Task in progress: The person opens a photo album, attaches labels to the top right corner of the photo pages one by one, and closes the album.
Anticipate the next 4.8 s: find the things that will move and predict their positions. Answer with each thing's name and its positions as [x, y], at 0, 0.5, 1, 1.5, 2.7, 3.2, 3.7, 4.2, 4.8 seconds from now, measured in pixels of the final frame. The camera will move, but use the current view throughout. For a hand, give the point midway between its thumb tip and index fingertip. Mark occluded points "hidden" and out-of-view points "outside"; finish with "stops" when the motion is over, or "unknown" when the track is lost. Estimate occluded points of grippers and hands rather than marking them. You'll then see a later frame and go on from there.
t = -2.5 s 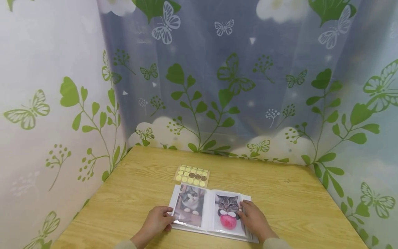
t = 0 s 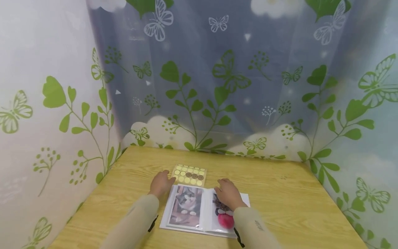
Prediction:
yellow sheet of round labels: [189, 175] [189, 175] [189, 175] [192, 175] [204, 170] [207, 175] [205, 175] [203, 176] [201, 175]
round brown label sticker: [188, 175] [188, 175] [189, 174] [191, 173] [204, 168] [206, 175] [203, 175] [200, 177] [198, 176]
left hand: [172, 172] [175, 172] [174, 175] [178, 172] [188, 169] [191, 174] [189, 173] [189, 170] [190, 170]
right hand: [216, 181] [206, 181] [203, 183] [206, 182] [221, 172] [225, 174] [221, 176] [219, 178] [217, 178]

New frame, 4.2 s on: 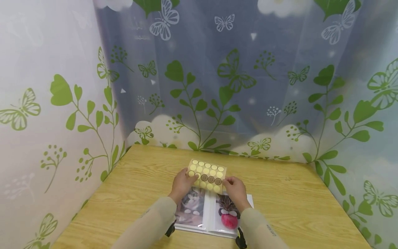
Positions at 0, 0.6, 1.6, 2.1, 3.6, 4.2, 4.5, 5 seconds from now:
round brown label sticker: [204, 177] [202, 176] [205, 179] hidden hidden hidden [210, 181] [214, 181]
left hand: [193, 169] [194, 169] [196, 171] [198, 171] [203, 171] stops
right hand: [222, 178] [221, 178] [205, 179] [205, 180] [206, 180] [207, 180] [209, 180] [214, 177]

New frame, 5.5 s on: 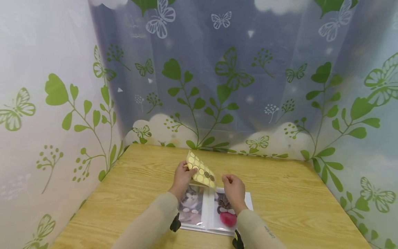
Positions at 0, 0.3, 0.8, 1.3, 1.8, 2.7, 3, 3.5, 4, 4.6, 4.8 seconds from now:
yellow sheet of round labels: [201, 171] [199, 170] [215, 171] stops
round brown label sticker: [223, 178] [223, 179] [221, 181] [221, 181] [220, 182] [215, 183] [213, 183] [212, 184] [207, 185] [203, 187] [202, 189]
left hand: [194, 163] [192, 163] [190, 164] [193, 168] [197, 184] [193, 203] stops
right hand: [222, 174] [222, 176] [222, 177] [220, 178] [220, 179] [216, 180] [214, 181] [213, 181] [208, 182] [205, 183] [203, 187]

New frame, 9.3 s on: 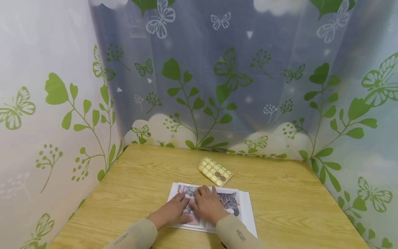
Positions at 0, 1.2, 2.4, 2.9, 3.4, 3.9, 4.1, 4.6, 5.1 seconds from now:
left hand: [191, 205] [191, 204] [187, 178] [198, 167] [203, 164] [206, 164] [210, 169] stops
right hand: [193, 192] [204, 193] [231, 182] [227, 179] [226, 181] [226, 181] [225, 181] [225, 179] [221, 178]

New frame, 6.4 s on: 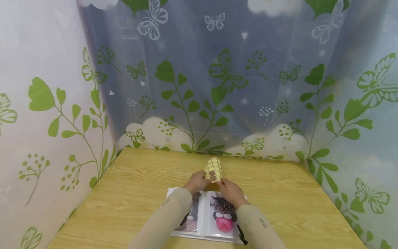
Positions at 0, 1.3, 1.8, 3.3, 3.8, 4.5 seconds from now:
yellow sheet of round labels: [213, 170] [213, 174] [209, 178] [205, 179] [206, 177] [205, 175]
right hand: [218, 177] [218, 179] [213, 183] stops

